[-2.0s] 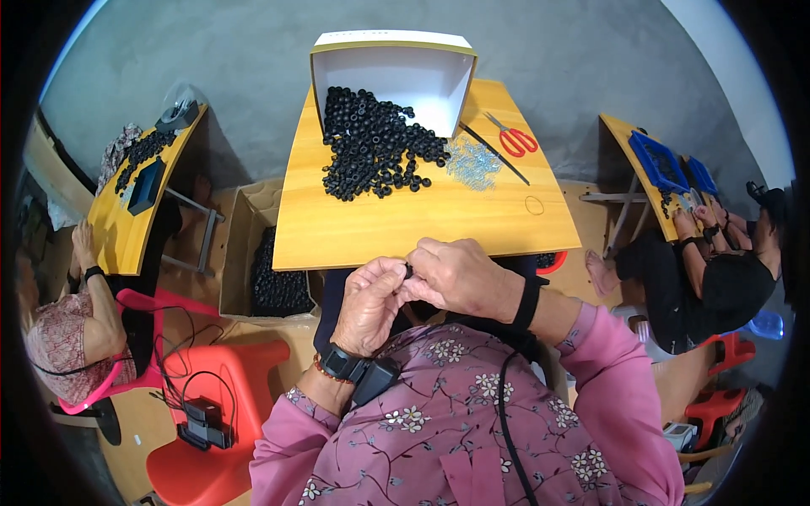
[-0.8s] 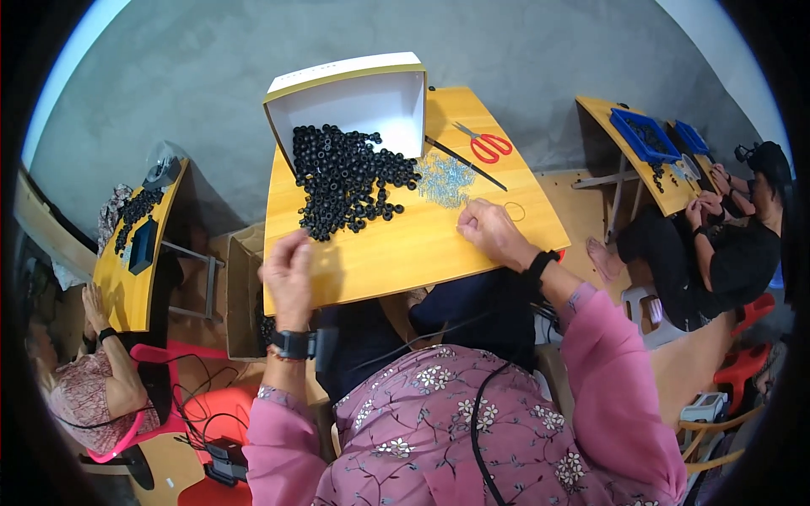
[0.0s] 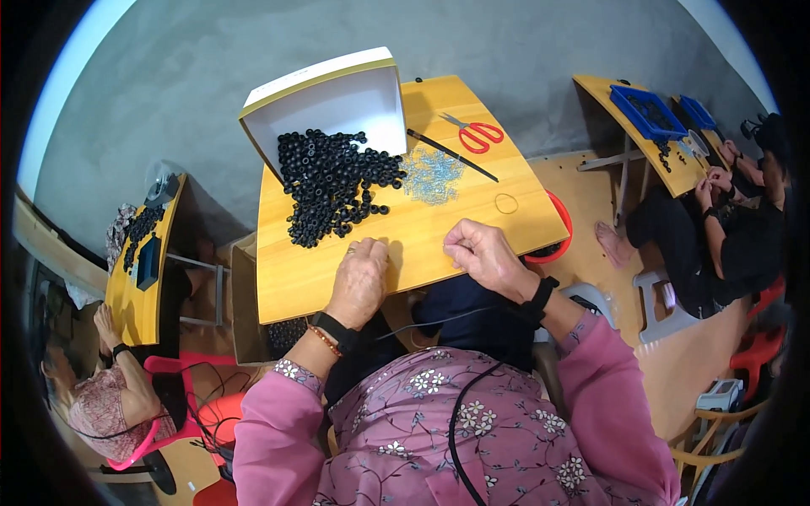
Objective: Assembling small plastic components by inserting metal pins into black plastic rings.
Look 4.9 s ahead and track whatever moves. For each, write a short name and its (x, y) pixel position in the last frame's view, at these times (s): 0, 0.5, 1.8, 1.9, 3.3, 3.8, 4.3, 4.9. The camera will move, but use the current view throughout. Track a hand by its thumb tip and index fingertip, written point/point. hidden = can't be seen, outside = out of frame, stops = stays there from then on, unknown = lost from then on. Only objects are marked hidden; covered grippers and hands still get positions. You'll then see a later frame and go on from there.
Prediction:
black plastic ring: hidden (369, 279) (353, 316) (353, 315) (319, 292) (321, 290) (339, 295) (347, 298)
small metal pin: hidden (404, 276) hidden hidden (319, 290) (320, 287) (339, 292) (346, 296)
black plastic ring cap: hidden hidden hidden hidden (345, 233) hidden hidden (361, 282)
left hand: (377, 263)/(383, 248) (364, 279)/(371, 269) (337, 308)/(349, 311) (337, 309)/(349, 311) (315, 295)/(317, 292) (315, 293)/(318, 288) (334, 299)/(335, 293) (341, 301)/(344, 296)
right hand: (447, 250)/(453, 249) (409, 277)/(406, 273) (368, 319)/(357, 312) (369, 316)/(359, 311) (361, 236)/(353, 228) (370, 247)/(373, 244) (391, 258)/(383, 248) (370, 282)/(361, 274)

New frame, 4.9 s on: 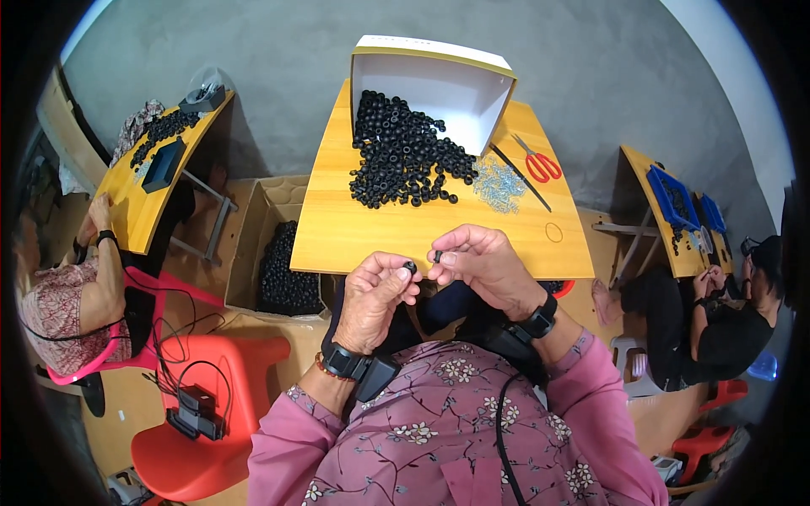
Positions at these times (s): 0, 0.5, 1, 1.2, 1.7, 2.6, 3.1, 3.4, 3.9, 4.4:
black plastic ring: (410, 268) (411, 266) (414, 269) (414, 268) (415, 269) (416, 273) (427, 284) (427, 280) (424, 281) hidden
black plastic ring cap: (437, 256) (421, 261) (423, 263) (424, 258) (420, 261) hidden hidden (428, 274) (425, 278) hidden
left hand: (404, 269)/(406, 265) (404, 269)/(409, 264) (406, 271)/(412, 265) (405, 271)/(411, 265) (409, 273)/(413, 266) (416, 275)/(413, 268) (421, 282)/(425, 278) (420, 281)/(423, 275) stops
right hand: (447, 258)/(438, 248) (426, 266)/(419, 255) (430, 266)/(425, 257) (433, 259)/(427, 249) (429, 263)/(423, 256) (428, 272)/(423, 268) (439, 280)/(422, 273) (437, 283)/(425, 261) (427, 299)/(421, 271) (429, 293)/(422, 267)

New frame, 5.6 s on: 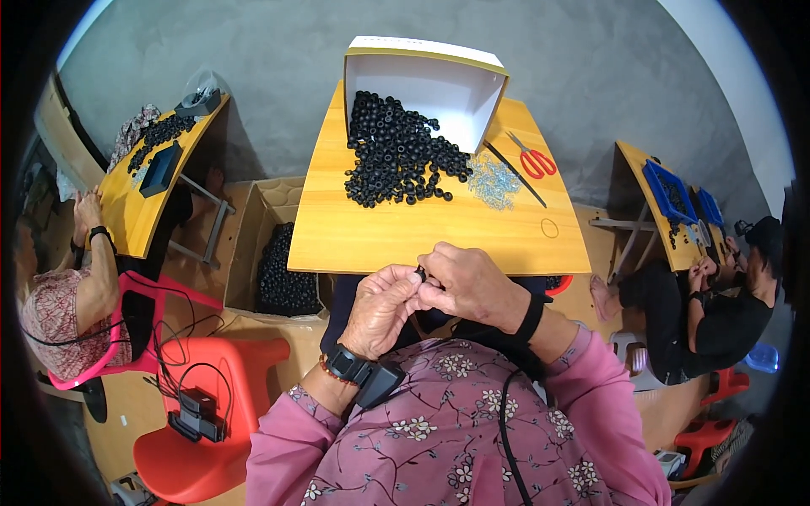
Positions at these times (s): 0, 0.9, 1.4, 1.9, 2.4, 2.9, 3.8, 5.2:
black plastic ring: (420, 273) (360, 249) hidden hidden hidden hidden hidden hidden
black plastic ring cap: (421, 271) (362, 246) hidden hidden hidden hidden hidden hidden
black plastic ring: (448, 196) (448, 196) (448, 197) (436, 229) (419, 273) (418, 272) (424, 277) (411, 270)
left hand: (412, 275)/(420, 276) (361, 254)/(359, 250) (277, 242)/(248, 245) (422, 279)/(421, 274) (406, 270)/(411, 266) (409, 274)/(414, 266) (420, 283)/(421, 272) (409, 274)/(414, 270)
right hand: (426, 289)/(426, 269) (431, 294)/(435, 272) (451, 203)/(452, 192) (430, 289)/(424, 275) (523, 209)/(523, 205) (522, 212)/(522, 211) (431, 277)/(427, 269) (433, 269)/(421, 255)

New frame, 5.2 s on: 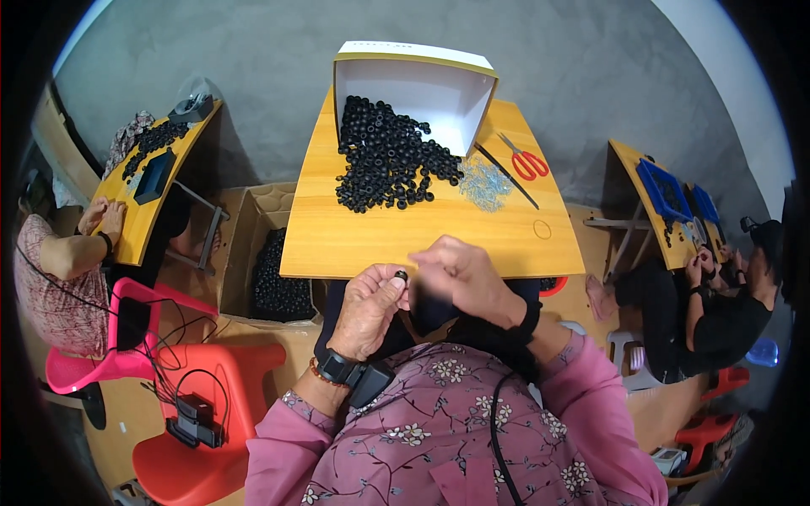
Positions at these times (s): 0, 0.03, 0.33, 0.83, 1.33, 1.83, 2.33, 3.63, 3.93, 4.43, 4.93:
black plastic ring: (401, 276) (398, 274) (387, 269) (382, 265) (393, 272) (397, 274) stops
small metal pin: (401, 273) (398, 272) (387, 266) (382, 262) (393, 270) (397, 272) hidden hidden hidden hidden hidden
black plastic ring cap: hidden hidden hidden hidden (429, 254) (420, 263) (407, 267) stops
left hand: (400, 279)/(405, 275) (398, 277)/(402, 274) (386, 271)/(387, 266) (380, 268)/(380, 262) (392, 275)/(391, 269) (395, 278)/(395, 272) (400, 281)/(402, 272) stops
right hand: (424, 273)/(411, 260) (427, 263)/(417, 251) (411, 220)/(404, 205) (412, 229)/(409, 226) (435, 257)/(428, 251) (430, 263)/(420, 256) (416, 269)/(406, 261) (411, 270)/(411, 268) (412, 273)/(414, 272) (420, 273)/(411, 266) (421, 272)/(411, 266)

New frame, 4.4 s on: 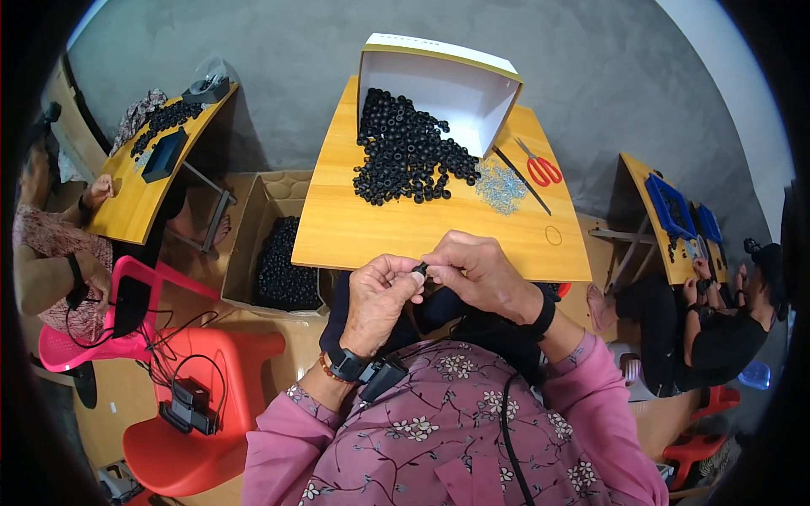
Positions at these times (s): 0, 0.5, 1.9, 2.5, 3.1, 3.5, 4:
right hand: (436, 269)/(428, 261) (438, 268)/(429, 261) (439, 283)/(425, 270) (427, 293)/(425, 268) (440, 289)/(430, 266) (445, 279)/(431, 265) (444, 288)/(432, 273)

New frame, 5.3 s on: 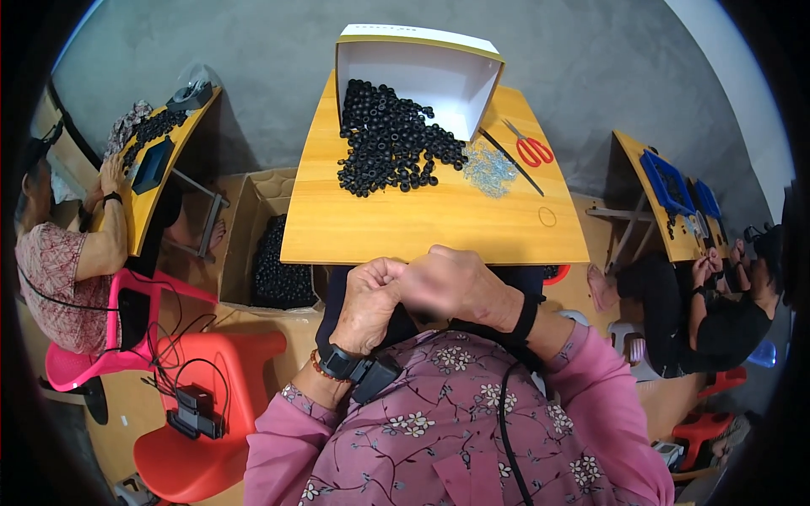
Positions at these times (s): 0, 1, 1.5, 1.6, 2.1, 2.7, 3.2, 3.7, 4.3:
left hand: (414, 276)/(414, 275) (432, 289)/(434, 289) (416, 277)/(419, 279) (417, 276)/(419, 277) (417, 274)/(424, 279) (426, 280)/(428, 283) (416, 281)/(421, 284) (418, 279)/(425, 278) (414, 275)/(420, 272)
right hand: (419, 294)/(422, 279) (436, 297)/(445, 285) (423, 298)/(426, 277) (421, 298)/(427, 276) (426, 296)/(440, 278) (425, 300)/(439, 284) (420, 300)/(437, 283) (423, 294)/(436, 279) (432, 287)/(442, 281)

